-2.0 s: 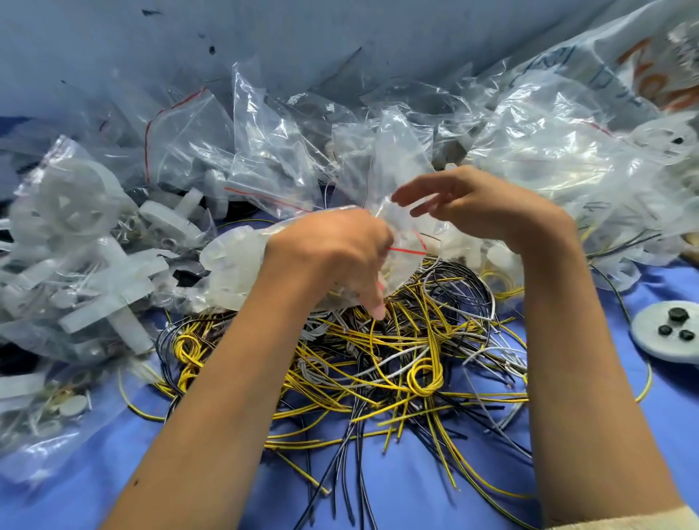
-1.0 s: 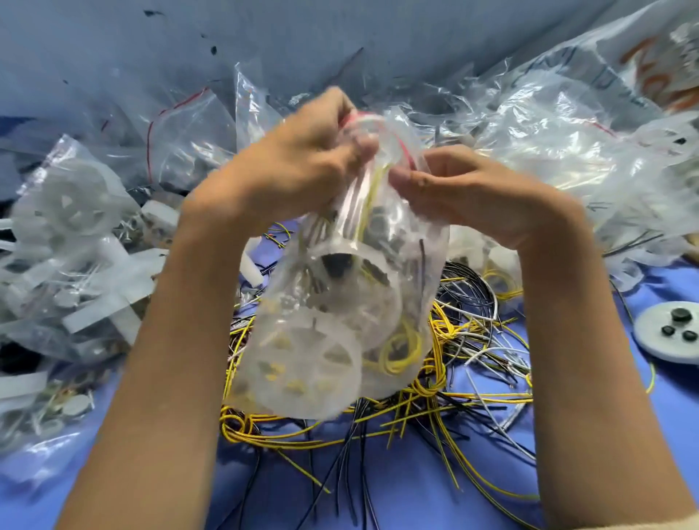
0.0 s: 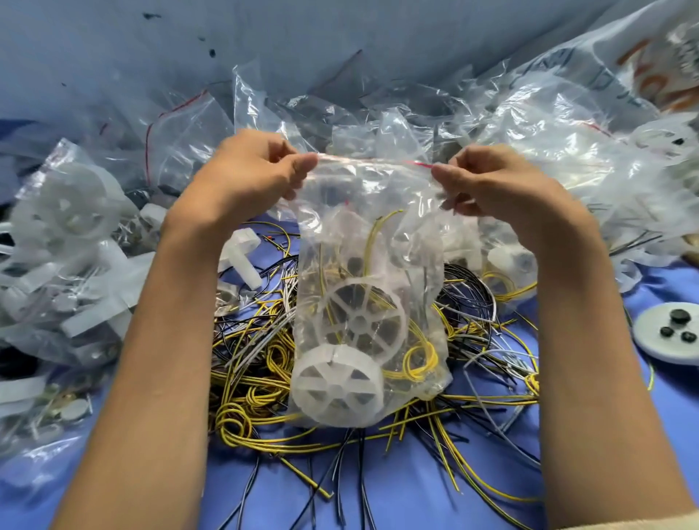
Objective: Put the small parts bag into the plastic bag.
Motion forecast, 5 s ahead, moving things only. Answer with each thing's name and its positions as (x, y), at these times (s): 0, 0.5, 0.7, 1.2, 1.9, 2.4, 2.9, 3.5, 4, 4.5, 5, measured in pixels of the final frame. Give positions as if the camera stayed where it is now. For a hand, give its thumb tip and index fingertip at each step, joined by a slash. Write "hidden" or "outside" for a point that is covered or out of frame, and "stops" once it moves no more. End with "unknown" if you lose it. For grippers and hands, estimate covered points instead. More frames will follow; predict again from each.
left hand: (314, 153)/(307, 174) (290, 162)/(284, 143) (290, 161)/(282, 140) (308, 176)/(304, 160) (322, 173)/(324, 180) (322, 166)/(328, 174) (339, 171)/(341, 171) (345, 170)/(353, 166) (369, 175)/(369, 175) (376, 169)/(377, 164) (362, 172)/(367, 160)
right hand: (427, 167)/(444, 180) (434, 158)/(432, 179) (436, 161)/(435, 174) (427, 164)/(427, 175) (418, 172)/(410, 175) (414, 169)/(411, 169) (406, 170)/(403, 168) (409, 173)/(389, 173) (380, 174)/(379, 166) (378, 170)/(376, 162) (383, 170)/(383, 160)

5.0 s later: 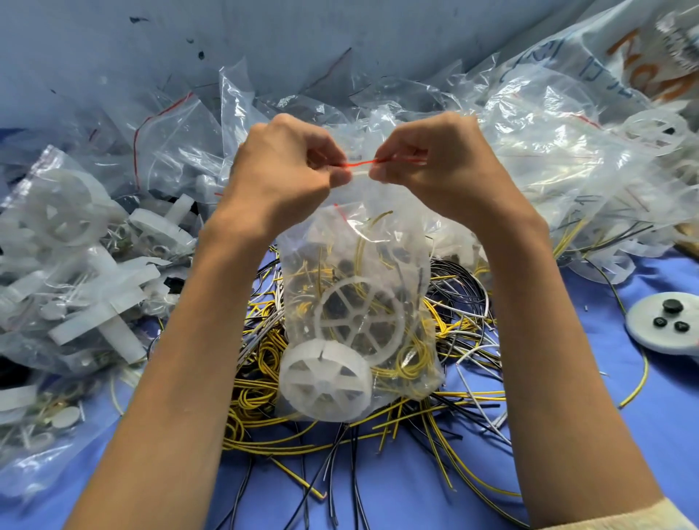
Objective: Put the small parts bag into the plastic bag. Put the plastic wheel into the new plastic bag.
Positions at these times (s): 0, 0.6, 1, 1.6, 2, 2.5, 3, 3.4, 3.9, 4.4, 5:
clear zip bag filled with wheels and wires: (357, 286) (352, 284) (367, 263) (465, 158) (459, 158) stops
clear zip bag with red seal: hidden hidden hidden (361, 155) (361, 155) (361, 155) (404, 147) (306, 143) (283, 148) (278, 188) (309, 176)
left hand: (349, 170)/(353, 158) (310, 163)/(317, 148) (307, 138)/(294, 123) (342, 179)/(328, 179) (382, 217)/(370, 218) (414, 202)/(422, 197) (397, 178)/(403, 177) (266, 111)/(257, 92) (221, 113)/(235, 46) (198, 134)/(199, 114) (290, 148)/(264, 121)
right hand: (370, 168)/(370, 158) (366, 203)/(378, 189) (405, 189)/(423, 184) (474, 160)/(492, 156) (427, 177)/(443, 148) (412, 197)/(435, 172) (419, 195)/(442, 218) (439, 177)/(458, 202) (371, 203)/(412, 128) (378, 184)/(384, 185) (389, 124)/(383, 140)

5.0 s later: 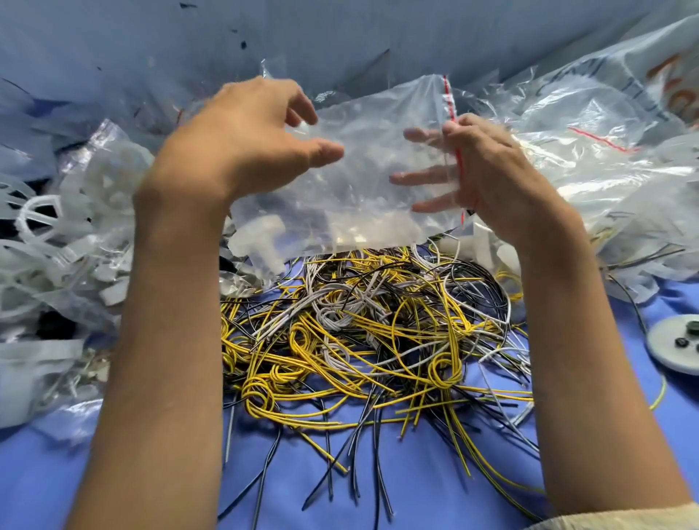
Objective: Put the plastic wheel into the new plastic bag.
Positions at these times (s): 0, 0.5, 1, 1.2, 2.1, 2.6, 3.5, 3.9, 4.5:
clear zip bag with red seal: (355, 169) (383, 132) (395, 185) (354, 122) (335, 133) (359, 130) (371, 159) (384, 171) (393, 181)
white plastic wheel with axle: (258, 238) (258, 238) (258, 238) (258, 238) (258, 238) (286, 226) (390, 205) (389, 188) (401, 200)
left hand: (345, 140)/(320, 114) (438, 142)/(403, 165) (376, 164)/(403, 149) (416, 162)/(455, 130) (283, 146)/(308, 87) (324, 136)/(344, 95) (344, 160)/(378, 133) (352, 162)/(381, 140) (358, 161)/(397, 134)
right hand: (438, 126)/(432, 141) (426, 158)/(404, 150) (403, 195)/(385, 191) (397, 186)/(402, 181) (296, 261)/(288, 261) (268, 260)/(262, 240) (397, 168)/(395, 162) (415, 168)/(420, 154) (409, 151)/(424, 176)

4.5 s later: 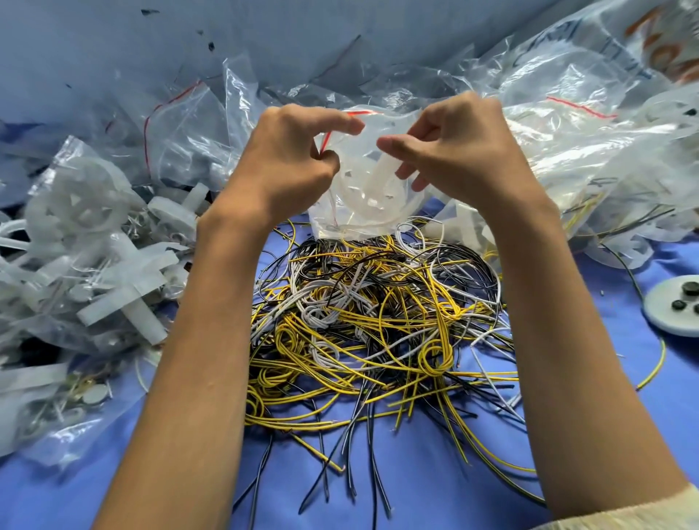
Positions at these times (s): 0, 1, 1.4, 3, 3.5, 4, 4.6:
clear zip bag with red seal: (366, 169) (380, 139) (372, 157) (341, 163) (341, 172) (352, 160) (365, 192)
white plastic wheel with axle: (371, 188) (366, 177) (363, 194) (340, 207) (341, 210) (349, 193) (363, 214)
white plastic wheel with axle: (128, 288) (128, 288) (128, 288) (128, 288) (183, 287) (244, 286) (357, 161)
left hand: (326, 152)/(363, 119) (305, 147)/(366, 103) (320, 170)/(352, 113) (314, 179)/(309, 125) (313, 187)/(307, 150) (324, 174)/(325, 142) (330, 181)/(367, 147)
right hand: (377, 136)/(397, 161) (390, 160)/(422, 82) (411, 174)/(408, 153) unknown

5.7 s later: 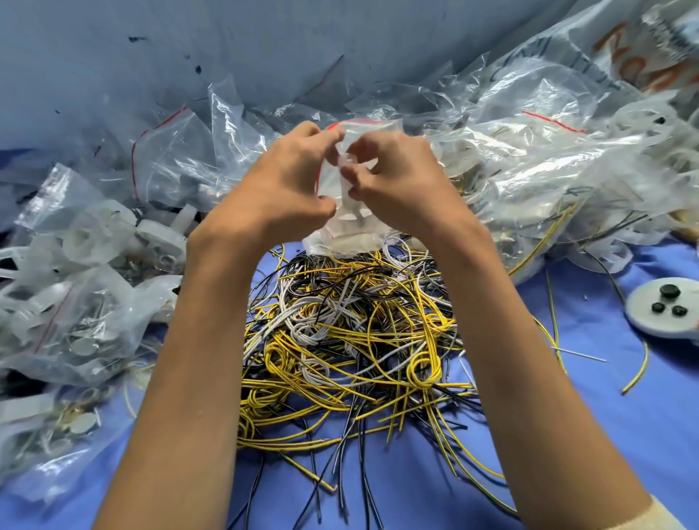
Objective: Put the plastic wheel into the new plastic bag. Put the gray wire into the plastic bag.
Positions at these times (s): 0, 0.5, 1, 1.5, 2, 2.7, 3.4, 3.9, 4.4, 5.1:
clear zip bag with red seal: (349, 191) (351, 187) (346, 177) (349, 194) (318, 230) (285, 206) (290, 204) (293, 203) (291, 206) (293, 213)
white plastic wheel with axle: (347, 232) (341, 234) (338, 235) (329, 244) (294, 263) (281, 249) (278, 248) (282, 249) (279, 250) (276, 250)
white plastic wheel with axle: (349, 205) (343, 217) (341, 218) (333, 233) (307, 256) (288, 238) stops
coiled gray wire: (315, 311) (315, 311) (315, 311) (315, 311) (315, 311) (315, 311) (315, 311) (315, 311) (313, 313) (322, 244)
left hand: (321, 194)/(346, 135) (319, 193)/(349, 140) (328, 174)/(329, 100) (325, 196)/(349, 159) (330, 215)/(346, 183) (272, 176)/(257, 166) (282, 170)/(262, 160) (289, 173)/(268, 161) (289, 172)/(268, 159) (279, 180)/(318, 178)
right hand: (343, 157)/(344, 166) (340, 205)/(345, 189) (332, 218)/(351, 109) (324, 241)/(328, 207) (320, 265)/(313, 223) (322, 271)/(321, 270) (321, 299)/(323, 287) (329, 310)/(332, 293) (312, 313)/(320, 280) (340, 242)/(330, 226)

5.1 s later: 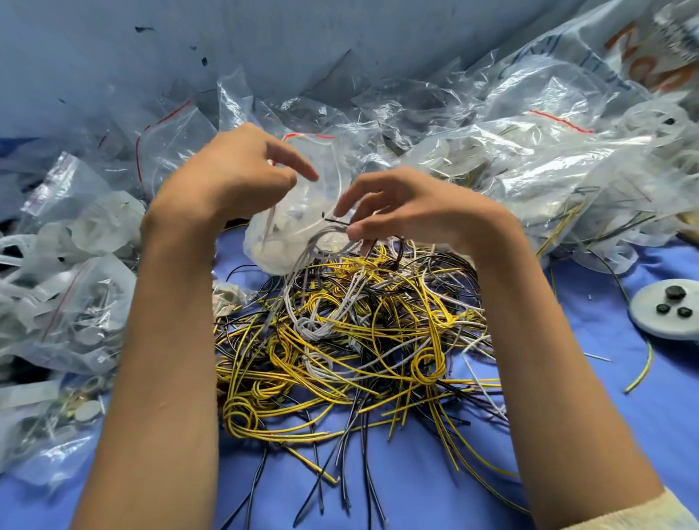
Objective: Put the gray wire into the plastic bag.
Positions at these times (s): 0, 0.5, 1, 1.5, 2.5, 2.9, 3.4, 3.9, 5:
clear zip bag with red seal: (300, 205) (298, 211) (302, 215) (303, 206) (304, 207) (316, 210) (311, 208) (312, 209) (310, 199)
white plastic wheel with axle: (282, 243) (281, 244) (286, 242) (285, 242) (286, 244) (296, 244) (292, 246) (295, 244) (295, 238)
white plastic wheel with axle: (291, 232) (289, 233) (295, 233) (294, 231) (295, 232) (307, 233) (303, 236) (308, 236) (308, 231)
coiled gray wire: (328, 238) (346, 177) (338, 172) (313, 157) (375, 136) (337, 176) (324, 203) (320, 195) (321, 224)
left hand: (287, 172)/(326, 171) (326, 173)/(314, 191) (331, 171)/(334, 185) (299, 152)/(307, 168) (323, 129)/(314, 167) (292, 170)/(329, 156) (293, 162)/(325, 148) (292, 159)/(327, 146) (283, 169)/(309, 132)
right hand: (346, 236)/(336, 219) (373, 170)/(362, 163) (364, 168)/(352, 144) (366, 166)/(373, 192) (385, 124)/(395, 149) (340, 149)/(352, 176) (340, 172)/(331, 174) (333, 174)/(316, 169) (348, 189)/(366, 218)

